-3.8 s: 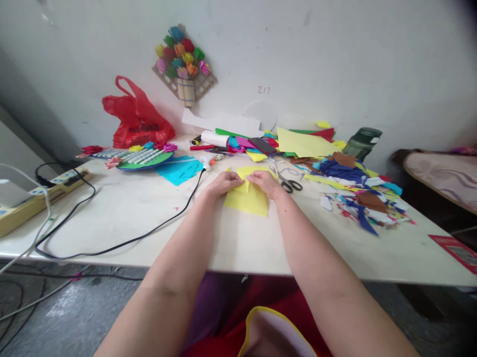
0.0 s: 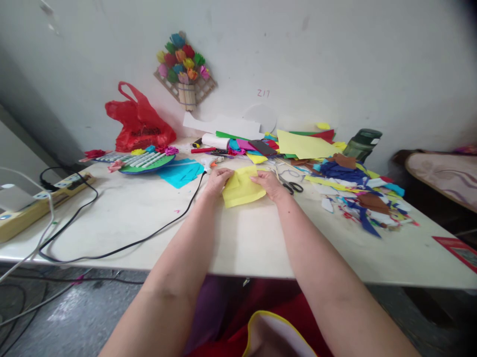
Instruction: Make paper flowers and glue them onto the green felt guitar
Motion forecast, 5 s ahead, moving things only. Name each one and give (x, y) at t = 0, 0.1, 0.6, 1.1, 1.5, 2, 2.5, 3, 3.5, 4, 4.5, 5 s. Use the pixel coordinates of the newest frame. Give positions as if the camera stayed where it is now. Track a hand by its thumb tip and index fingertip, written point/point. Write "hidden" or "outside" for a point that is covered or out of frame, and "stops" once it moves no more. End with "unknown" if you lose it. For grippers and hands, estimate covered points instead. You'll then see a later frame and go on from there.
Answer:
left hand: (234, 173)/(232, 179) (235, 173)/(232, 179) (235, 174)/(234, 178) (235, 174)/(233, 178) (234, 173)/(232, 177) (236, 171)/(232, 179) (238, 174)/(234, 179) (240, 173)/(236, 180) stops

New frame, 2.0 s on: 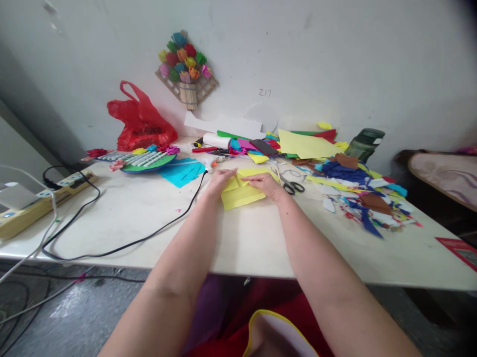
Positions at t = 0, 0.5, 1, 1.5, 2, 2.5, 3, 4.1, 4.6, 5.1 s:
folded yellow paper: (242, 192) (242, 192) (243, 193) (244, 192) (244, 194) (244, 194) (245, 196) (246, 192) (243, 182) (247, 178)
left hand: (237, 170)/(234, 178) (239, 173)/(235, 178) (241, 173)/(237, 179) (242, 173)/(238, 180) (244, 179)/(237, 181) (242, 175)/(236, 180) stops
right hand: (248, 184)/(241, 180) (248, 185)/(241, 181) (253, 170)/(249, 177) (245, 179)/(249, 186) (245, 180)/(247, 185) (245, 179)/(249, 184) (246, 181)/(250, 186) (248, 177)/(256, 184) (255, 166)/(247, 173) (245, 177)/(245, 175)

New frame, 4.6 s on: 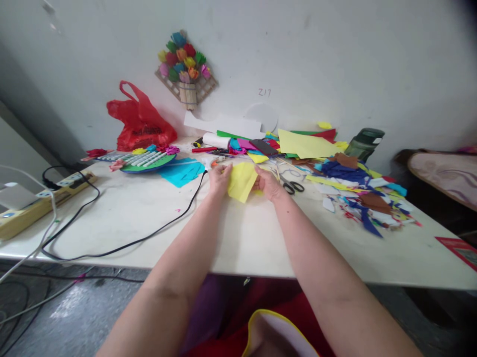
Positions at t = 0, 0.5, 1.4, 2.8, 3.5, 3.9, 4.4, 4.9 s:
right hand: (254, 166)/(247, 172) (245, 177)/(245, 175) (245, 178)/(245, 180) (248, 175)/(244, 171) (248, 179)/(244, 176) (249, 180)/(243, 177) (250, 176)/(243, 178) (244, 176)/(242, 180)

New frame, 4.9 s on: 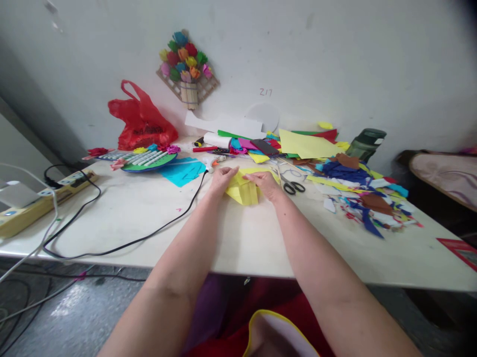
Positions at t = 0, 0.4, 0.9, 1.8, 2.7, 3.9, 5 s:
right hand: (245, 176)/(243, 180) (244, 176)/(244, 181) (245, 176)/(247, 180) (243, 180)/(252, 185) (245, 174)/(247, 182) unknown

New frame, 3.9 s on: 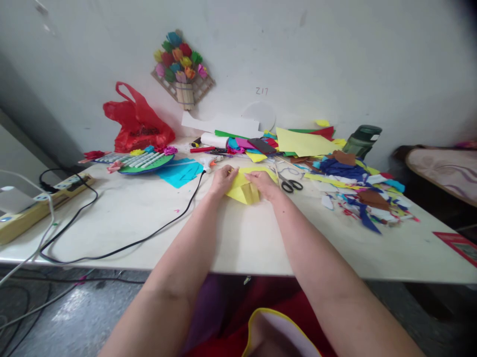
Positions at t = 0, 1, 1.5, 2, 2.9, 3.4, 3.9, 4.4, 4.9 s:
folded yellow paper: (243, 188) (243, 191) (243, 189) (236, 169) (237, 181) (240, 183) stops
left hand: (238, 169)/(233, 177) (242, 174)/(236, 179) (238, 173)/(234, 180) (223, 162)/(222, 165) (233, 173)/(226, 177) (235, 174)/(230, 179) (234, 177)/(233, 177) (233, 179)/(232, 178) (231, 178)/(231, 174)

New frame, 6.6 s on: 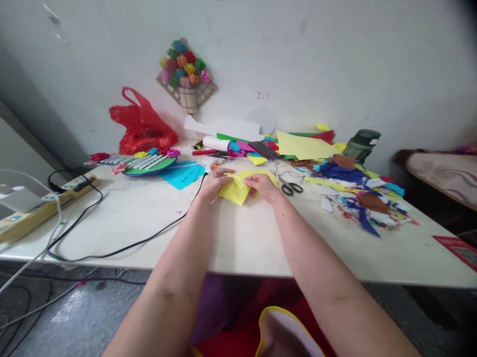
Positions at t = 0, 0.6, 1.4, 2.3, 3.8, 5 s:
left hand: (234, 179)/(235, 172) (233, 180)/(235, 172) (231, 177)/(233, 172) (236, 180)/(233, 170) (238, 176)/(234, 181) (242, 180)/(236, 183)
right hand: (242, 181)/(243, 183) (248, 176)/(243, 178) (244, 184)/(237, 179) (242, 179)/(246, 185) (241, 183)/(251, 187) (243, 178)/(253, 185)

